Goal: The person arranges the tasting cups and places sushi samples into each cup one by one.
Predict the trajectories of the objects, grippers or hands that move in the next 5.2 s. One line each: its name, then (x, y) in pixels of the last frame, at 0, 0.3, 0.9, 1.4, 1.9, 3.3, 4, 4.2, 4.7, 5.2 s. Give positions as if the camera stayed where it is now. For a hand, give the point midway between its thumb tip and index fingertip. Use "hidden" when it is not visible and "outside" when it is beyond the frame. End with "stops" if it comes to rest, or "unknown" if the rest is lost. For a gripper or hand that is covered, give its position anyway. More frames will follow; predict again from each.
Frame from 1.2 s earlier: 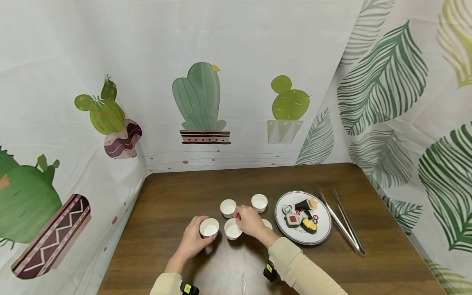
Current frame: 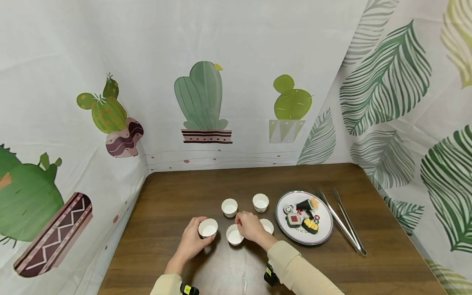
right hand: (241, 225) (240, 226) (240, 224) (242, 219) (247, 220) (259, 219) (264, 217) (267, 215) (281, 209) (300, 211)

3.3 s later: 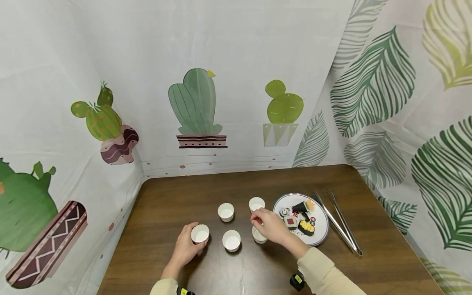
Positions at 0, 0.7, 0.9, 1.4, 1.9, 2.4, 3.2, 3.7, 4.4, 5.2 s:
right hand: (254, 222) (260, 220) (262, 218) (276, 212) (295, 213) (314, 210) (332, 211) (338, 216) (344, 225) (346, 229)

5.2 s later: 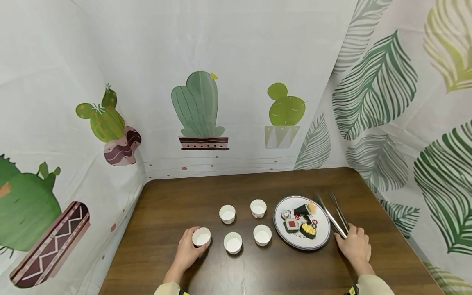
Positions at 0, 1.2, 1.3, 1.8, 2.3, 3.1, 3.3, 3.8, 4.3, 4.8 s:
right hand: (348, 231) (349, 233) (349, 233) (350, 233) (350, 232) (354, 233) (354, 233) (358, 230) (359, 229) (357, 234)

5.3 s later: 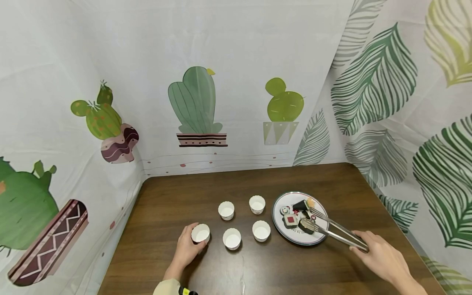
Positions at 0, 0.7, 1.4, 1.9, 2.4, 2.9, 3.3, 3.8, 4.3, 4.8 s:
metal tongs: (336, 230) (336, 237) (333, 237) (333, 237) (333, 237) (334, 235) (334, 231) (329, 226) (317, 219) (304, 214)
yellow-topped sushi: (307, 226) (307, 226) (307, 225) (307, 225) (307, 225) (307, 223) (307, 220) (303, 216) (292, 211) (280, 208)
right hand: (354, 242) (353, 246) (351, 245) (352, 245) (352, 246) (352, 243) (353, 240) (347, 234) (335, 227) (322, 220)

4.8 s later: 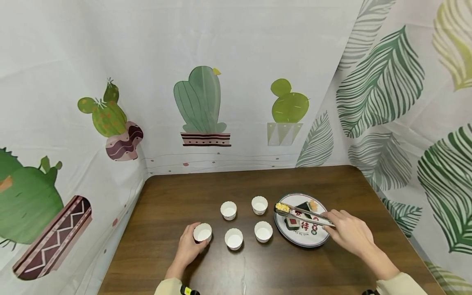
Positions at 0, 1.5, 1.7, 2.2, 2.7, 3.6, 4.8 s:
metal tongs: (307, 216) (262, 210) (254, 212) (237, 220) (228, 222) (225, 228) (225, 228)
yellow-topped sushi: (282, 209) (239, 206) (232, 210) (215, 219) (206, 223) (203, 228) (203, 232)
right hand: (326, 222) (279, 213) (272, 215) (254, 220) (245, 223) (241, 228) (241, 228)

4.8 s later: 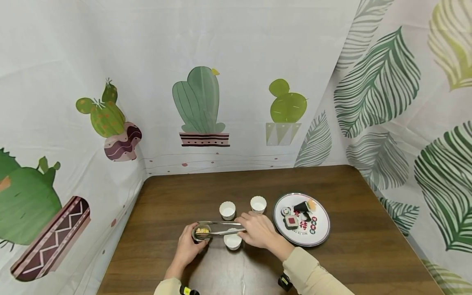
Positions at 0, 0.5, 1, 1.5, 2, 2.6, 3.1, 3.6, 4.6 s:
metal tongs: (224, 228) (229, 224) (239, 222) (253, 218) (271, 215) (295, 217) (308, 223) (314, 228) (319, 235)
right hand: (240, 228) (243, 226) (252, 224) (268, 222) (285, 222) (311, 226) (324, 233) (331, 240) (336, 246)

